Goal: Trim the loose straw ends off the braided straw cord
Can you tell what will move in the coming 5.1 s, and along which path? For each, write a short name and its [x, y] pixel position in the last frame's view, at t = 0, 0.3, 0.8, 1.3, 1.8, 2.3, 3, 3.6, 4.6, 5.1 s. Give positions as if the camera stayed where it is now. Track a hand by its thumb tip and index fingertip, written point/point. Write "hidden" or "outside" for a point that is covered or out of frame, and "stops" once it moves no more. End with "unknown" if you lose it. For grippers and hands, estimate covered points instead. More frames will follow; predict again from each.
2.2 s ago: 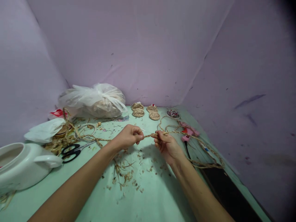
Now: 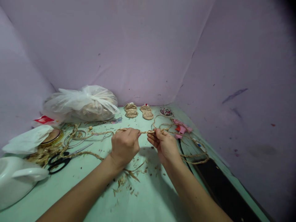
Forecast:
braided straw cord: [118, 131] [114, 137] [113, 138] [112, 138] [108, 130] [109, 133] [104, 142] [103, 141] [117, 129] [108, 133]
left hand: [138, 134]/[139, 136] [139, 135]/[136, 144] [140, 139]/[136, 146] [139, 136]/[137, 143] [135, 135]/[135, 136] [136, 135]/[134, 141] [137, 142]/[136, 145] [140, 137]/[137, 142] [124, 130]/[124, 130] [96, 124]/[103, 115]
right hand: [155, 129]/[156, 131] [148, 133]/[148, 134] [150, 135]/[151, 137] [140, 135]/[141, 136] [151, 129]/[152, 132] [149, 131]/[149, 133] [146, 133]/[145, 138] [142, 136]/[142, 137] [157, 131]/[154, 133] [153, 131]/[152, 135]

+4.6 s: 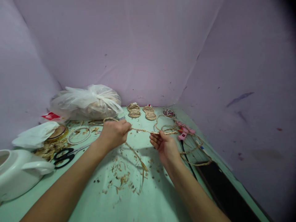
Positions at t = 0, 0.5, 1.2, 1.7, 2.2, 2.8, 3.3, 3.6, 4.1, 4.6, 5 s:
braided straw cord: [121, 128] [112, 131] [115, 128] [109, 134] [108, 131] [108, 131] [108, 134] [107, 134] [107, 137] [105, 137] [103, 134]
left hand: [128, 129]/[127, 129] [101, 122]/[108, 113] [141, 138]/[144, 139] [146, 140]/[144, 148] [142, 136]/[140, 143] [140, 135]/[140, 137] [143, 140]/[138, 145] [136, 132]/[134, 138] [141, 143]/[136, 148] [139, 142]/[136, 146] [132, 137]/[133, 136]
right hand: [160, 131]/[157, 133] [156, 131]/[155, 134] [156, 132]/[155, 135] [148, 136]/[149, 137] [152, 129]/[150, 134] [151, 131]/[152, 134] [147, 137]/[147, 136] [140, 144]/[141, 157] [144, 142]/[141, 147] [143, 145]/[143, 151] [152, 137]/[150, 141]

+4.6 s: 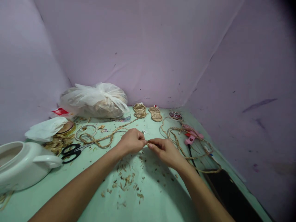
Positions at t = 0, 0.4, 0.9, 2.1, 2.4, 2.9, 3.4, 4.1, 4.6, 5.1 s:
braided straw cord: [111, 136] [110, 132] [109, 134] [109, 135] [111, 135] [136, 137] [133, 135] [126, 132] [141, 123] [125, 135]
left hand: [145, 142]/[142, 147] [138, 137]/[139, 136] [138, 138]/[138, 141] [144, 135]/[143, 140] [146, 139]/[146, 138] [139, 137]/[137, 139] [138, 138]/[136, 140] unknown
right hand: [149, 146]/[148, 153] [158, 138]/[156, 143] [155, 147]/[149, 148] [151, 139]/[149, 142] [151, 138]/[149, 141] [152, 146]/[151, 150] [154, 141]/[155, 145] [149, 146]/[152, 152] [150, 141]/[146, 147] [149, 140]/[147, 145]

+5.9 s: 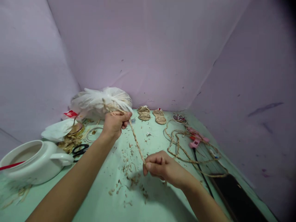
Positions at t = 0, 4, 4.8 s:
braided straw cord: [127, 120] [115, 133] [103, 129]
braided straw cord: [180, 147] [165, 151] [168, 152]
left hand: [134, 113]/[129, 119] [114, 116]/[109, 110] [147, 151]/[148, 157]
right hand: [144, 166]/[146, 176] [153, 156]/[146, 160] [154, 155]/[148, 162]

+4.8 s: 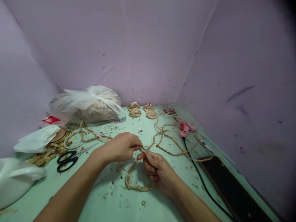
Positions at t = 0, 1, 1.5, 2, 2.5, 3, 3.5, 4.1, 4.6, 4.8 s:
braided straw cord: [157, 146] [153, 146] [157, 129] [161, 130] [162, 128] [164, 128] [161, 128] [166, 129] [172, 134] [173, 137]
left hand: [138, 149]/[139, 154] [128, 129]/[125, 137] [138, 147]/[139, 151] [134, 135]/[133, 141] [121, 119]/[123, 120] [125, 125]/[126, 128] [130, 130]/[128, 137] [139, 129]/[136, 133] [139, 133]/[137, 140] [141, 134]/[139, 140]
right hand: [145, 152]/[139, 160] [150, 113]/[143, 110] [141, 143]/[138, 149] [137, 140]/[139, 146] [140, 135]/[141, 138] [139, 135]/[141, 139] [138, 152]/[135, 158] [138, 131]/[140, 135] [144, 125]/[146, 129] [145, 127]/[146, 131]

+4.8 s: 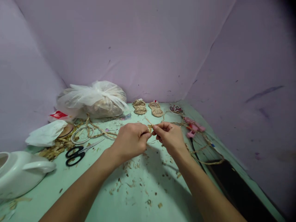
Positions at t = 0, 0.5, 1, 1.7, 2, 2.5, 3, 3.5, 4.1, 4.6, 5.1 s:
braided straw cord: [184, 139] [181, 140] [168, 146] [165, 143] [164, 143] [165, 143] [174, 132] [177, 134] stops
left hand: [149, 134]/[147, 140] [148, 135]/[147, 140] [140, 136]/[143, 136] [144, 129]/[145, 133] [143, 128]/[145, 132] [140, 128]/[141, 131] [133, 126]/[133, 127] [145, 130]/[144, 132] [147, 129]/[145, 133] [147, 129]/[149, 131] [141, 130]/[147, 134]
right hand: [153, 126]/[154, 130] [149, 134]/[149, 138] [165, 120]/[165, 123] [162, 124]/[163, 125] [162, 124]/[164, 125] [162, 122]/[163, 123] [152, 129]/[152, 128] [148, 131]/[148, 132] [148, 130]/[148, 132] [150, 129]/[150, 133] [146, 132]/[145, 139]

